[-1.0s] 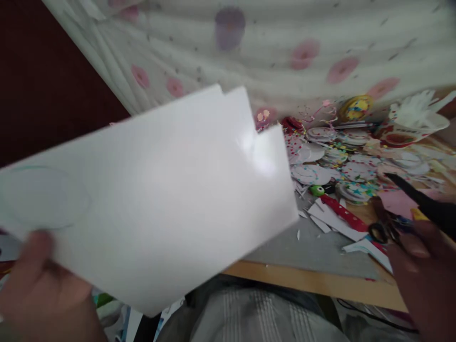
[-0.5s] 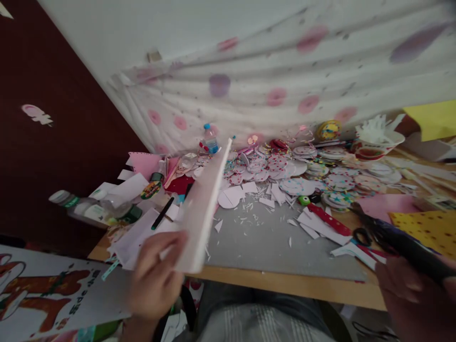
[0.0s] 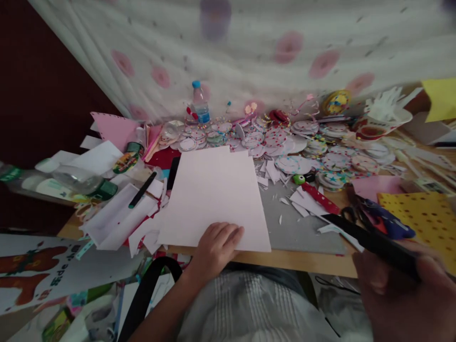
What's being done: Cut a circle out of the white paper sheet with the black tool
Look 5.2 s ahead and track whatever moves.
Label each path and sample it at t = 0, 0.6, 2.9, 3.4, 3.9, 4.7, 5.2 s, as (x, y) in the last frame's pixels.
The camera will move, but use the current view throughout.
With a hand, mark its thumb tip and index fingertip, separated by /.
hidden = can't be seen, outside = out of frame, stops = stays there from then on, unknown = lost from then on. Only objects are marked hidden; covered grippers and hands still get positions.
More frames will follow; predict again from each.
large white paper sheet with a drawn circle: (215, 197) (211, 189) (257, 239) stops
black utility knife: hidden (314, 229) (390, 213) (275, 212) (254, 215) (246, 206) (246, 213)
left hand: (238, 245)/(246, 229) (243, 248)/(228, 206) (192, 197)/(188, 196) (222, 213)/(218, 195) (237, 232)/(232, 209) (233, 234)/(219, 209) (226, 229)/(222, 211)

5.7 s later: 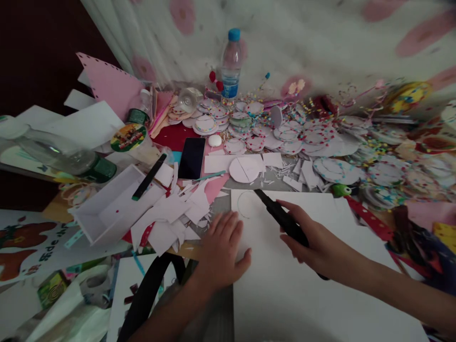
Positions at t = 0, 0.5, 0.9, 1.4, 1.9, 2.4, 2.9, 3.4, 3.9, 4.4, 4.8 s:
black utility knife: (289, 226) (265, 237) (262, 237) (258, 236) (262, 234) (272, 229) (278, 220) (279, 228) (284, 211) (285, 210) (286, 206)
right hand: (282, 232)/(276, 204) (270, 246)/(257, 215) (267, 246)/(254, 215) (272, 249)/(250, 216) (279, 246)/(252, 217) (294, 237)/(259, 218) (303, 232)/(260, 216) (308, 244)/(262, 222) (305, 217)/(263, 211) (303, 215)/(264, 211) (313, 211)/(265, 210)

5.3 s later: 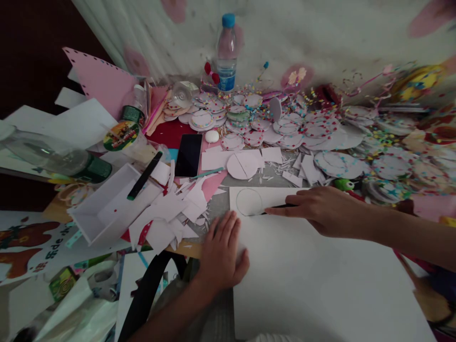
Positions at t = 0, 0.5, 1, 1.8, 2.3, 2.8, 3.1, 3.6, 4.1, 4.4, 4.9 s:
large white paper sheet with a drawn circle: (307, 263) (307, 263) (307, 263) (307, 263) (307, 263) (307, 263) (307, 263) (307, 263) (308, 280) (309, 282) (311, 284)
black utility knife: (286, 206) (287, 200) (286, 196) (280, 189) (279, 185) (276, 183) (295, 168) (278, 183) (303, 187) (303, 189) (298, 192)
left hand: (245, 250)/(242, 221) (244, 250)/(243, 221) (243, 250)/(243, 221) (242, 250)/(242, 221) (241, 251)/(243, 221) (241, 250)/(243, 220) (239, 250)/(242, 220) (237, 252)/(243, 225) (245, 235)/(240, 226) (246, 239)/(242, 231) (237, 223)/(237, 225)
right hand: (314, 210)/(265, 209) (313, 199)/(268, 206) (307, 190)/(268, 202) (296, 181)/(266, 198) (290, 177)/(263, 198) (280, 179)/(261, 197) (315, 163)/(284, 164) (278, 193)/(278, 191) (298, 203)/(296, 197) stops

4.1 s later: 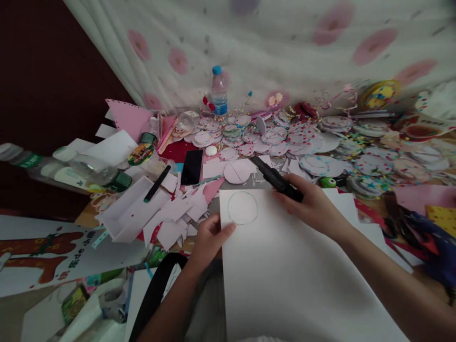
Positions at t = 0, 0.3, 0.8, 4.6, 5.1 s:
large white paper sheet with a drawn circle: (296, 264) (296, 266) (296, 265) (274, 218) (278, 175)
left hand: (236, 223)/(234, 219) (236, 226)/(236, 222) (229, 213)/(231, 217) (226, 280)/(223, 264) (251, 237)/(231, 212)

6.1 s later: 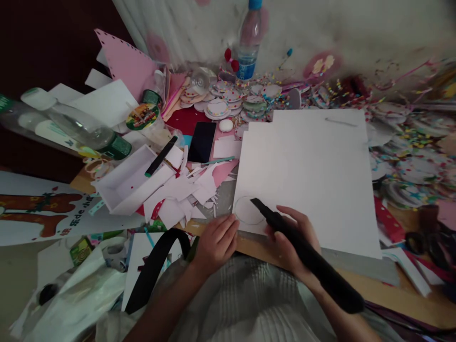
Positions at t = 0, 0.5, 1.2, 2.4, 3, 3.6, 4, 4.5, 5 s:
large white paper sheet with a drawn circle: (308, 176) (308, 176) (308, 176) (308, 176) (308, 176) (308, 176) (316, 175) (321, 174) (322, 175)
black utility knife: (303, 252) (273, 260) (258, 259) (280, 254) (288, 249) (332, 216) (350, 214) (378, 220) (380, 216)
left hand: (234, 235)/(242, 223) (232, 237)/(240, 224) (234, 237)/(239, 226) (231, 236)/(242, 225) (230, 235)/(242, 225) (231, 219)/(231, 207) (255, 226)/(245, 216) (264, 228)/(253, 221) (263, 226)/(254, 221)
right hand: (276, 231)/(279, 212) (243, 231)/(251, 222) (238, 226)/(241, 222) (248, 228)/(246, 227) (253, 229)/(252, 227) (291, 205)/(292, 199) (304, 201)/(305, 193) (325, 205)/(329, 195) (329, 202)/(332, 192)

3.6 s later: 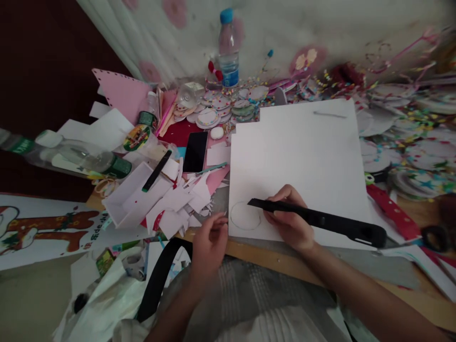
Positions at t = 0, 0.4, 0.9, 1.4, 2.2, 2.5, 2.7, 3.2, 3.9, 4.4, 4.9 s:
large white paper sheet with a drawn circle: (296, 169) (308, 175) (310, 174) (311, 175) (312, 172) (312, 172) (312, 172) (303, 168) (299, 174) (299, 170) (302, 171)
black utility knife: (317, 219) (336, 217) (360, 222) (361, 219) (361, 217) (361, 217) (358, 217) (330, 243) (291, 274) (293, 274) (284, 287)
left hand: (225, 227)/(225, 215) (248, 233)/(240, 222) (254, 235)/(245, 227) (252, 233)/(246, 227) (255, 241)/(251, 239) (255, 239)/(250, 237) (256, 237)/(248, 234) (243, 225)/(239, 227) (238, 224)/(236, 226) (238, 225)/(235, 224) (242, 233)/(236, 223)
right hand: (277, 211)/(278, 204) (289, 205)/(290, 197) (306, 210)/(309, 198) (309, 206)/(312, 196) (310, 206)/(313, 195) (309, 205)/(313, 195) (306, 204)/(310, 194) (277, 218)/(281, 211) (253, 242)/(257, 233) (255, 240)/(258, 233) (255, 249)/(256, 243)

